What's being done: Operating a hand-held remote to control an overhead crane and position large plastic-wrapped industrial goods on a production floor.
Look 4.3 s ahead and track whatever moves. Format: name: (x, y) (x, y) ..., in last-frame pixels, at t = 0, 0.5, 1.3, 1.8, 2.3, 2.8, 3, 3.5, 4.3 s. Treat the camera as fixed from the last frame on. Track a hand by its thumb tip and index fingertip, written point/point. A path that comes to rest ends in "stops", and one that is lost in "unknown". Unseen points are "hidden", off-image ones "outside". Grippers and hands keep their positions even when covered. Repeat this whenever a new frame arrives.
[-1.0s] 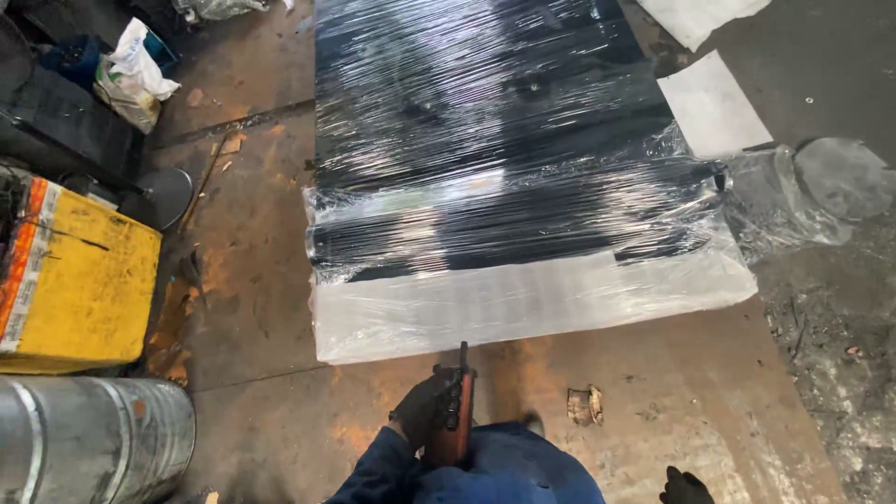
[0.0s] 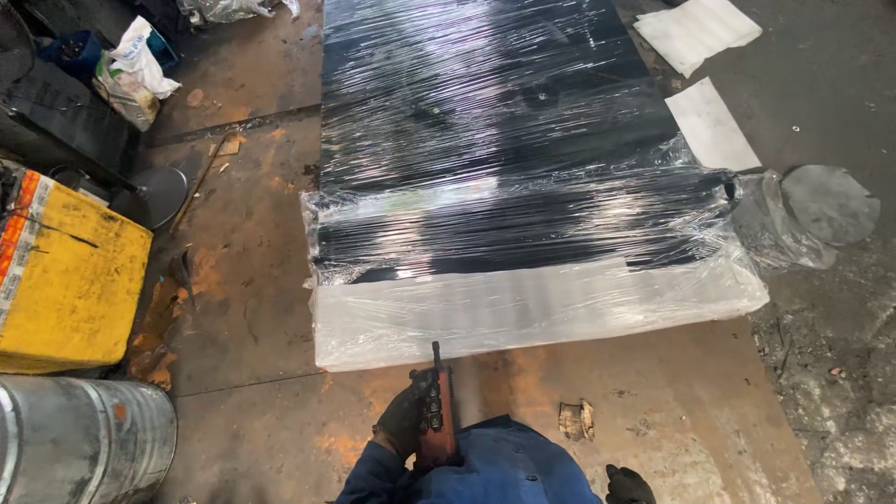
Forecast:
orange crane remote control: (437, 414) (431, 414) (433, 411) (433, 405) (434, 412) (438, 411) (450, 400) (456, 401) (431, 385)
left hand: (422, 382)/(441, 379) (417, 380)/(433, 375) (416, 377)/(436, 376) (425, 386)/(446, 388) (420, 389)/(439, 391) (428, 392)/(446, 390) (437, 375)/(456, 374) (443, 373)/(458, 376) (422, 367)/(428, 359)
right hand: (606, 463)/(612, 462) (597, 463)/(598, 472) (592, 460)/(592, 467) (594, 474)/(591, 482) (597, 498)/outside (605, 492)/outside (603, 503)/outside (601, 499)/outside (604, 475)/(612, 478)

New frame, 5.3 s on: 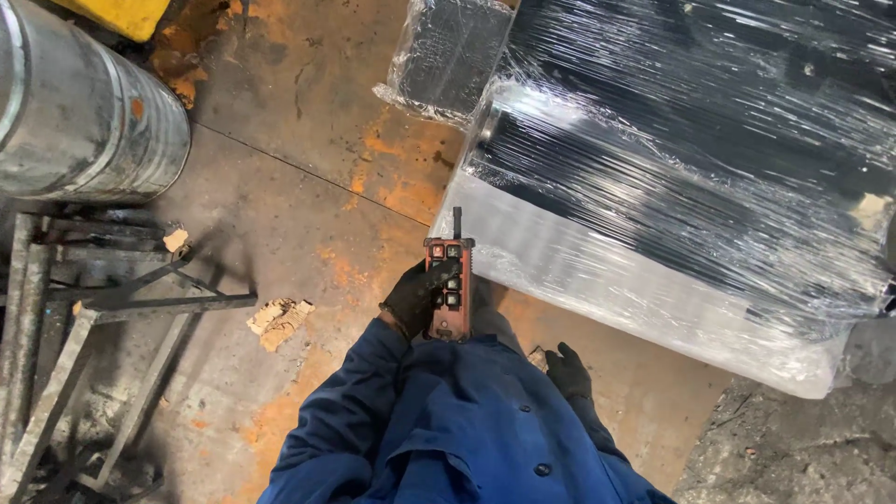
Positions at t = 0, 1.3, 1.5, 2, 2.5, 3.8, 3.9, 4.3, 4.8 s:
orange crane remote control: (448, 287) (360, 353) (360, 354) (366, 343) (366, 349) (414, 288) (418, 264) (424, 192) (399, 139)
large plastic-wrapped black panel: (693, 168) (559, 235) (556, 246) (533, 260) (537, 258) (588, 105) (587, 98) (591, 37) outside
left hand: (450, 269)/(458, 264) (356, 338)/(373, 328) (356, 340)/(371, 332) (362, 330)/(375, 319) (365, 335)/(379, 328) (409, 270)/(416, 269) (407, 250)/(415, 247) (412, 183)/(420, 179) (386, 119)/(393, 117)
right hand: (550, 353)/(563, 345) (442, 184)/(443, 171) (443, 186)/(442, 171) (430, 198)/(421, 174) (420, 190)/(414, 175) (460, 154)/(461, 140) (461, 157)/(462, 145) (464, 171)/(462, 159) (410, 130)/(413, 108)

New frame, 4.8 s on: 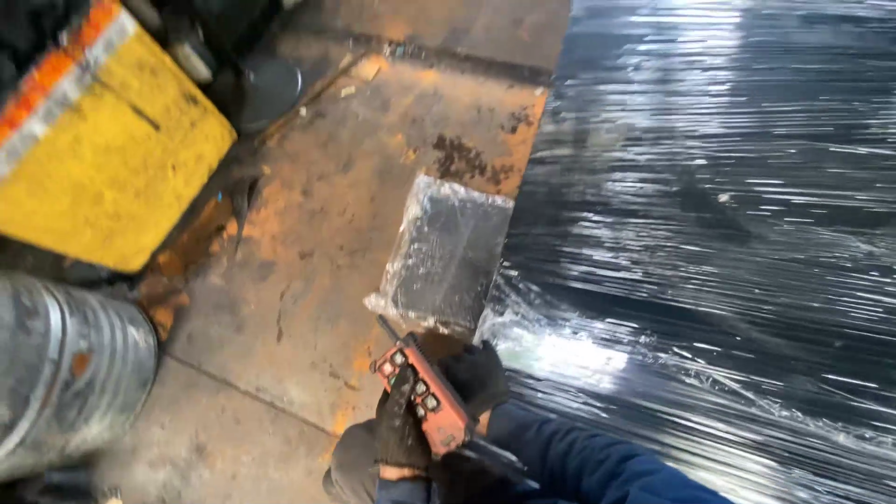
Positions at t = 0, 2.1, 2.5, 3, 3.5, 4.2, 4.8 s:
orange crane remote control: (423, 396) (476, 348) (466, 344) (426, 333) (433, 338) (427, 322) (430, 331)
large plastic-wrapped black panel: (714, 238) (786, 335) stops
left hand: (404, 375)/(413, 362) (456, 334)/(469, 324) (451, 325)/(463, 323) (416, 315)/(422, 306) (423, 317)/(422, 306) (435, 331)/(431, 315) (441, 330)/(421, 301)
right hand: (436, 379)/(437, 350) (427, 437)/(423, 417) (437, 394)/(432, 378) (461, 340)/(464, 324) (438, 377)/(445, 346) (447, 350)/(434, 338) (453, 340)/(436, 333)

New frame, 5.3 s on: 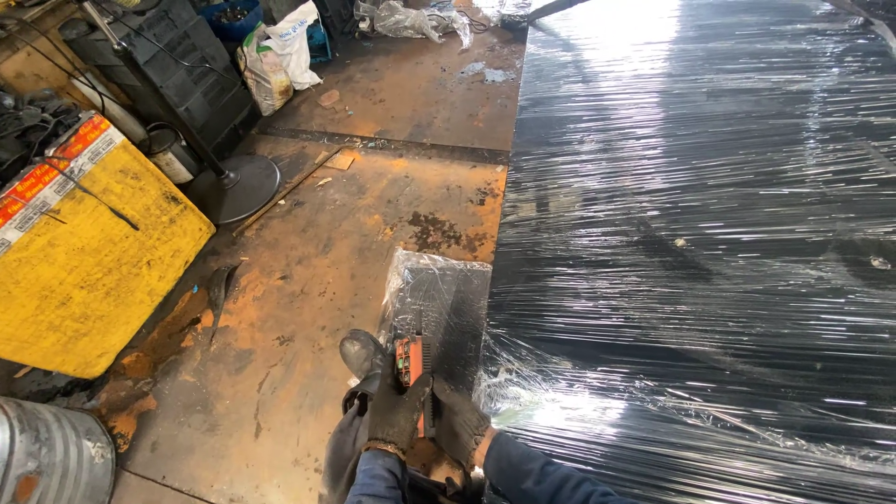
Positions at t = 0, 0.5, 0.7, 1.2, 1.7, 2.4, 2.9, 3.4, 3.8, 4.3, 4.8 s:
orange crane remote control: (412, 381) (413, 383) (408, 378) (409, 380) (405, 382) (420, 382) (418, 382) (411, 386) (406, 384) (413, 382) (432, 375)
left hand: (426, 378)/(397, 352) (420, 373)/(400, 349) (416, 371)/(403, 355) (409, 371)/(384, 356) (420, 379)/(380, 357) (405, 376)/(402, 365) (412, 375)/(407, 364) (423, 378)/(404, 365) (424, 381)/(391, 356) (415, 377)/(408, 365) (417, 380)/(416, 367)
right hand: (435, 382)/(419, 386) (439, 390)/(423, 399) (429, 384)/(413, 397) (426, 407)/(408, 397) (423, 410)/(409, 393) (439, 378)/(417, 386) (441, 377)/(421, 383) (437, 381)/(419, 383) (430, 386)/(418, 382) (434, 391)/(418, 394) (437, 375)/(416, 390)

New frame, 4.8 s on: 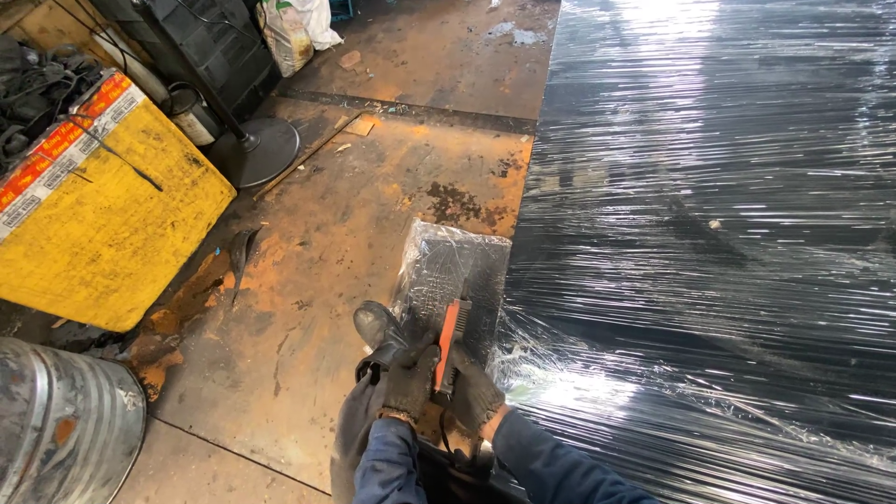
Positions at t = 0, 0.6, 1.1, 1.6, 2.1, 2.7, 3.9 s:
orange crane remote control: (449, 347) (431, 352) (438, 362) (438, 362) (448, 361) (441, 366) (443, 368)
right hand: (454, 347)/(434, 361) (453, 350)/(434, 357) (455, 359)/(450, 350) (453, 351)/(437, 357) (463, 343)/(438, 360) (464, 351)/(442, 358) (454, 354)/(439, 352)

